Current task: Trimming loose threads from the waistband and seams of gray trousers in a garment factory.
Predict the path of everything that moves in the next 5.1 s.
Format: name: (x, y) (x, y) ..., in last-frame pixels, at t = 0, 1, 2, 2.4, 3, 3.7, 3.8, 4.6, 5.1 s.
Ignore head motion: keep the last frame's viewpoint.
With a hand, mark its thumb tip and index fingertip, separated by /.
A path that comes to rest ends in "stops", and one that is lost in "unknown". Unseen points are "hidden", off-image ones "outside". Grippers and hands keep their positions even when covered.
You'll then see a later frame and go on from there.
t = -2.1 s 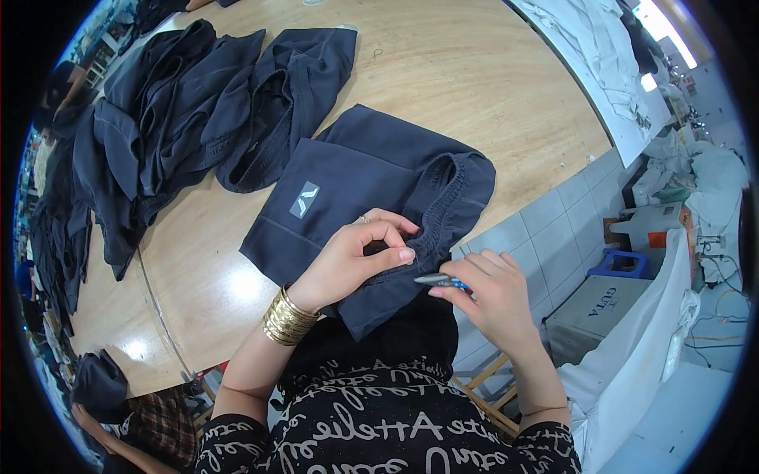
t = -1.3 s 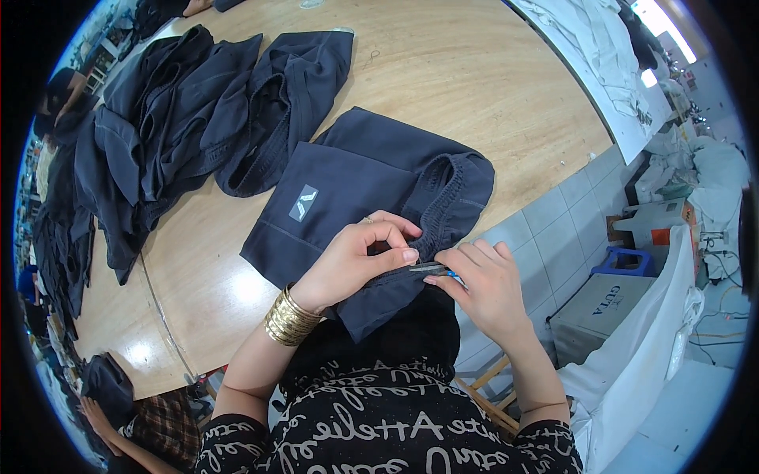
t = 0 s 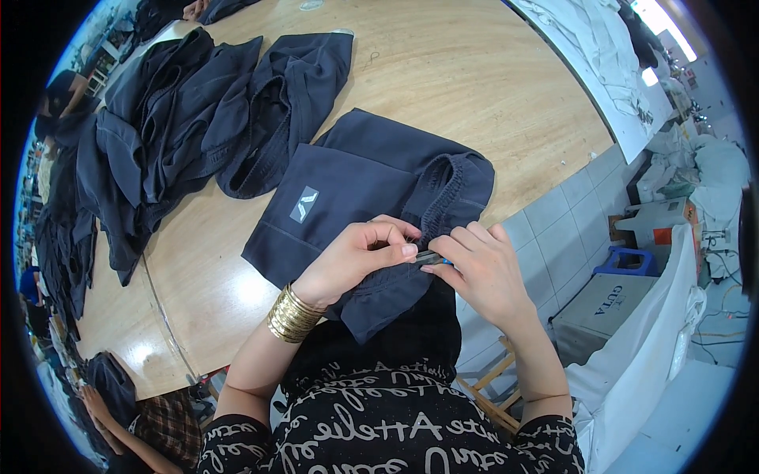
dark gray shorts: (368, 207) (366, 213) (374, 213) (378, 210) (373, 213) (388, 208) (375, 212) (318, 121) (352, 178)
blue-handled thread snips: (432, 257) (435, 230) (558, 238) (546, 236) (461, 191) (547, 245) (513, 266) (467, 214) (445, 190)
left hand: (414, 249)/(406, 262) (446, 356)/(463, 331) (401, 257)/(385, 271) (430, 284)/(429, 273) (407, 264)/(404, 224) (327, 257)/(335, 232) (296, 262)/(304, 232) (124, 153)/(120, 83) (303, 223)/(298, 212)
right hand: (431, 271)/(438, 252) (427, 246)/(438, 224) (535, 234)/(535, 238) (525, 232)/(530, 214) (458, 194)/(461, 181) (517, 236)/(522, 214) (493, 262)/(496, 239) (598, 72)/(596, 36) (422, 187)/(433, 169)

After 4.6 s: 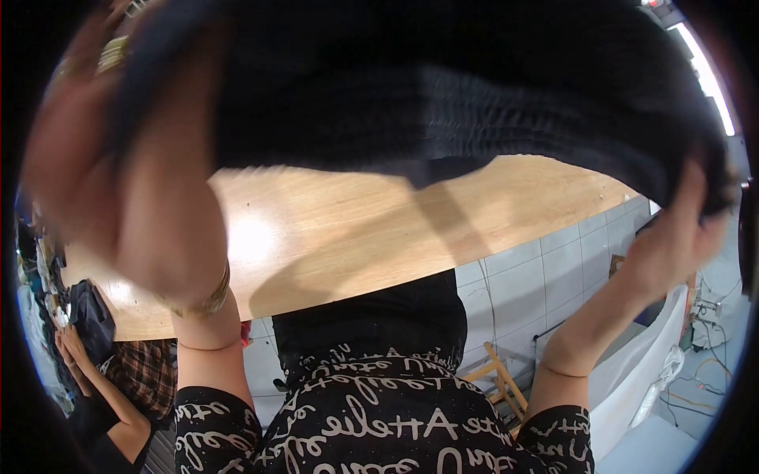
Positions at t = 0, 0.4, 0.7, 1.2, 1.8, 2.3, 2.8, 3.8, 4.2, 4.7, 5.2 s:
dark gray shorts: (415, 89) (406, 157) (410, 156) (420, 132) (401, 134) (414, 132) (414, 170) (573, 110) stops
dark gray shorts: (358, 59) (358, 59) (358, 59) (358, 59) (358, 59) (358, 59) (358, 59) (348, 62) (344, 193) (355, 257) (379, 186)
blue-handled thread snips: (520, 221) (502, 192) (453, 234) (491, 173) (442, 181) (464, 125) (475, 204) (541, 143) (442, 173) (562, 214) (554, 166)
left hand: (216, 29)/outside (352, 189)/(348, 177) (351, 167)/(348, 158) (355, 145)/(365, 129) (307, 155)/(315, 137) (384, 160)/(377, 104) (378, 188)/(374, 159) (359, 119)/(348, 105) (168, 114)/(201, 45) (205, 258)/(204, 165) (260, 193)/(248, 158)
right hand: (681, 146)/(688, 118) (481, 184)/(495, 169) (442, 210)/(433, 184) (496, 177)/(484, 130) (458, 182)/(443, 139) (454, 134)/(464, 116) (462, 198)/(468, 184) (538, 139)/(535, 128) (423, 186)/(418, 150) (523, 163)/(514, 155) (532, 159)/(529, 160)

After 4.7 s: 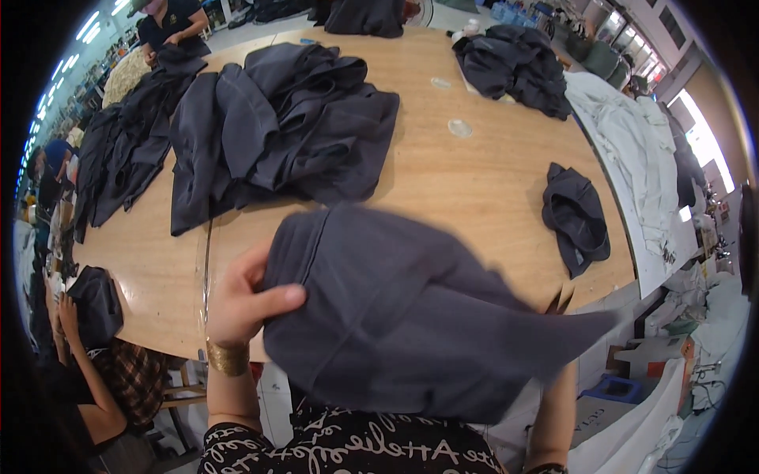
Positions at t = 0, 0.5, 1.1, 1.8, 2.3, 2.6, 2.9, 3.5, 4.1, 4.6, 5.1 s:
dark gray shorts: (409, 314) (417, 272) (421, 270) (427, 272) (426, 273) (423, 274) (421, 276) (420, 277) (413, 276) stops
blue-handled thread snips: (560, 303) (558, 265) (484, 335) (521, 286) (521, 289) (522, 298) (523, 309) (480, 288) (483, 292) (467, 280) (465, 274)
left hand: (306, 287)/(311, 220) (319, 255)/(314, 223) (430, 319)/(430, 293) (406, 288)/(412, 282) (393, 276)/(403, 277) (402, 321)/(408, 293) (398, 332)/(417, 313) (444, 265)/(449, 259) (442, 249)/(440, 252) (447, 245)/(449, 251) (449, 248)/(449, 254)
right hand: (532, 263)/(525, 256) (540, 260)/(537, 261) (461, 329)/(459, 311) (503, 277)/(502, 275) (502, 274)/(502, 282) (495, 292)/(494, 290) (497, 307)/(498, 297) (462, 286)/(458, 279) (462, 289)/(457, 284) (454, 281)/(468, 278) (455, 274)/(468, 274)

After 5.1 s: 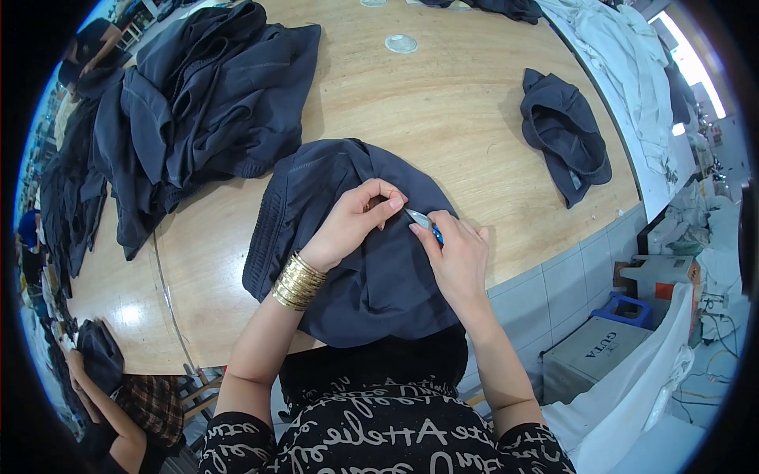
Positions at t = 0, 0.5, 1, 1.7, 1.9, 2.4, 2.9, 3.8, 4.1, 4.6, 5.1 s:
dark gray shorts: (358, 243) (348, 237) (345, 245) (356, 245) (352, 244) (345, 245) (346, 244) (349, 242) (352, 242) (347, 242) (430, 152)
blue-handled thread snips: (427, 225) (434, 247) (455, 265) (408, 278) (366, 264) (346, 245) (344, 243) (336, 247) (338, 248) (418, 315) (674, 217)
left hand: (399, 199)/(402, 204) (408, 291)/(408, 289) (261, 214)/(255, 199) (313, 254)/(313, 247) (306, 249)/(303, 245) (307, 251)/(304, 242) (311, 246)/(307, 242) (308, 246)/(303, 242) (294, 246)/(291, 244) (268, 200)/(271, 195) (283, 76)/(307, 65)
right hand: (414, 227)/(432, 224) (411, 247)/(434, 223) (444, 266)/(449, 257) (402, 281)/(403, 266) (362, 270)/(368, 252) (341, 254)/(355, 240) (341, 251)/(354, 236) (332, 255)/(347, 242) (337, 259)/(351, 243) (418, 311)/(417, 301) (657, 193)/(656, 182)

